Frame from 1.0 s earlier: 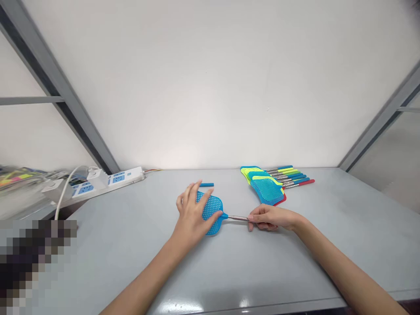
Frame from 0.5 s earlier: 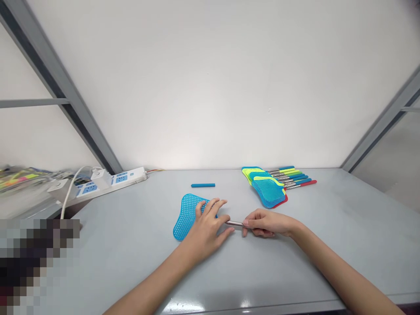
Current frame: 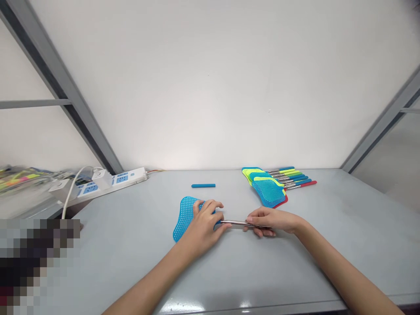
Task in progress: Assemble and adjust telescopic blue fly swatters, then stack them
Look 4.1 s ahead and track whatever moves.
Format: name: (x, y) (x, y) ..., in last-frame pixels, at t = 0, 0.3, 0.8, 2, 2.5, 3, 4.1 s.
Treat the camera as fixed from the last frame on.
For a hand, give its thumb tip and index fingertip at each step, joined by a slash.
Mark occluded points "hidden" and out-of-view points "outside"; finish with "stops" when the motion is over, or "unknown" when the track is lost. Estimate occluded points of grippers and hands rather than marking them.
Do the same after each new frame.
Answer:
blue fly swatter with metal shaft: (189, 213) (180, 211) (179, 215) (179, 218) (177, 218) (174, 224) (175, 221)
left hand: (228, 225)/(224, 225) (220, 216)/(215, 218) (222, 216)/(214, 219) (214, 216)/(206, 229) (214, 215)/(207, 228) (220, 222)/(215, 231) (224, 222)/(221, 225)
right hand: (250, 220)/(247, 232) (254, 209)/(254, 222) (250, 209)/(249, 223) stops

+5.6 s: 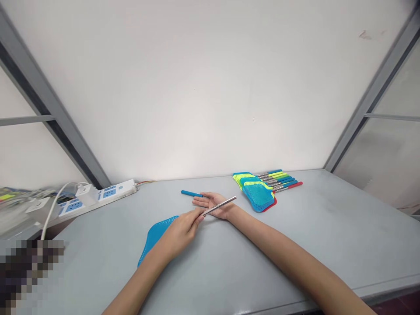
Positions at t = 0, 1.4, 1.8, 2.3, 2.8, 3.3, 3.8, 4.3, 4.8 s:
blue handle grip: (193, 194) (232, 209) (249, 205) (251, 190) (251, 193) (250, 195) (251, 196) (241, 199) (241, 209)
left hand: (202, 215)/(208, 219) (207, 218)/(208, 227) (206, 218)/(209, 226) (205, 218)/(209, 226) (205, 217)/(207, 225) (205, 217)/(207, 227) (206, 218)/(207, 227) (205, 217)/(206, 225) (209, 222)/(213, 225)
right hand: (203, 193)/(200, 194) (252, 195)/(241, 193) (254, 193)/(245, 187) (266, 185)/(248, 185) (263, 188)/(249, 188) (258, 189)/(251, 190) (261, 187)/(250, 189) (255, 190)/(247, 190) (262, 185)/(255, 183)

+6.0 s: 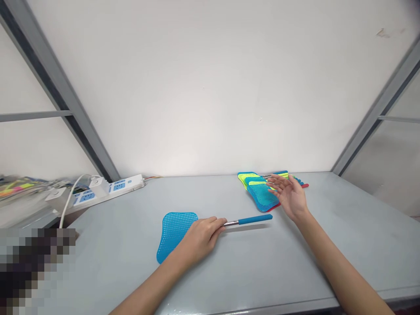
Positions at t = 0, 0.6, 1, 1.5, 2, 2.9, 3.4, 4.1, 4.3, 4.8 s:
blue fly swatter with metal shaft: (177, 229) (177, 237) (176, 238) (179, 245) (180, 241) (174, 237) (176, 234) (179, 225) (182, 212) (185, 217)
blue handle grip: (255, 220) (255, 227) (253, 228) (251, 235) (252, 230) (241, 232) (242, 232) (248, 229) (251, 222) (256, 225)
left hand: (223, 227)/(229, 225) (223, 235)/(232, 229) (223, 238)/(231, 231) (229, 243)/(233, 241) (231, 237)/(234, 237) (225, 238)/(222, 241) (227, 236)/(223, 240) (225, 228)/(229, 220) (212, 216)/(218, 212) (217, 222)/(218, 225)
right hand: (290, 174)/(274, 175) (263, 189)/(252, 194) (258, 192)/(251, 197) (253, 196)/(257, 208) (257, 192)/(260, 204) (241, 229)/(243, 241) (241, 229)/(239, 241) (243, 225)/(241, 238) (247, 219)/(241, 230) (250, 222)/(248, 233)

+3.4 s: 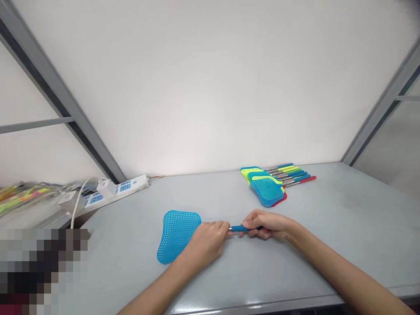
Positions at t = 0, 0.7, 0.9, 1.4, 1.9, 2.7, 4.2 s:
blue fly swatter with metal shaft: (179, 232) (182, 224) (184, 211) (188, 215) (198, 226) (197, 226) (194, 231)
blue handle grip: (245, 228) (251, 225) (254, 219) (259, 221) (270, 240) hidden hidden
left hand: (230, 233)/(227, 236) (228, 225)/(231, 217) (214, 213)/(220, 209) (219, 219)/(221, 222) (230, 237)/(234, 241) (231, 234)/(233, 246) (229, 232)/(223, 245)
right hand: (244, 226)/(243, 237) (246, 221)/(244, 234) (250, 215)/(245, 226) (253, 219)/(252, 229) (241, 238)/(238, 246) (240, 235)/(255, 244) (239, 238)/(256, 242)

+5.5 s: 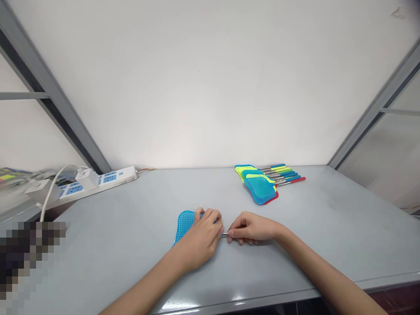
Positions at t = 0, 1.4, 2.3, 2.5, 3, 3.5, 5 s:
blue fly swatter with metal shaft: (188, 223) (218, 179) (227, 170) (227, 170) (252, 165) (268, 176) (271, 176)
blue handle grip: hidden (263, 246) (262, 247) (260, 247) (234, 239) (220, 212) (227, 211)
left hand: (219, 228)/(220, 240) (222, 232)/(234, 228) (222, 221)/(229, 223) (222, 222)/(229, 222) (239, 236)/(239, 235) (220, 215)/(227, 214) (228, 215)/(223, 226)
right hand: (231, 235)/(231, 245) (235, 203)/(229, 204) (241, 197)/(235, 198) (240, 197)/(237, 199) (248, 190)/(244, 194) (249, 188)/(238, 193) (257, 181)/(249, 191)

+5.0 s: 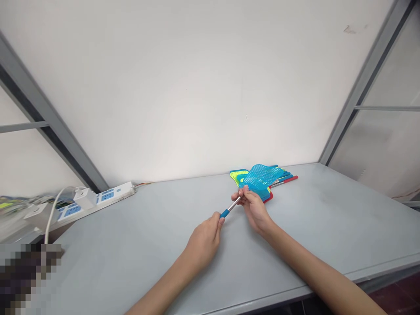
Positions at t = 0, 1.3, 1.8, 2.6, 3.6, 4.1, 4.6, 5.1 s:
blue fly swatter with metal shaft: (260, 179) (258, 178) (257, 177) (252, 190) (255, 201) (262, 212) stops
blue handle grip: (222, 216) (223, 218) (223, 221) (211, 229) (182, 252) (179, 242) (178, 244) (177, 247)
left hand: (223, 220)/(219, 232) (223, 221)/(219, 235) (224, 223)/(217, 238) (218, 227)/(213, 241) (219, 228)/(220, 233) (222, 227)/(218, 232) (221, 227)/(221, 233) (219, 231)/(224, 232)
right hand: (247, 184)/(241, 195) (246, 185)/(243, 194) (247, 185)/(243, 193) (233, 196)/(232, 207) (224, 211)/(230, 221) (227, 208)/(236, 233) (224, 213)/(233, 236) (224, 219)/(234, 236)

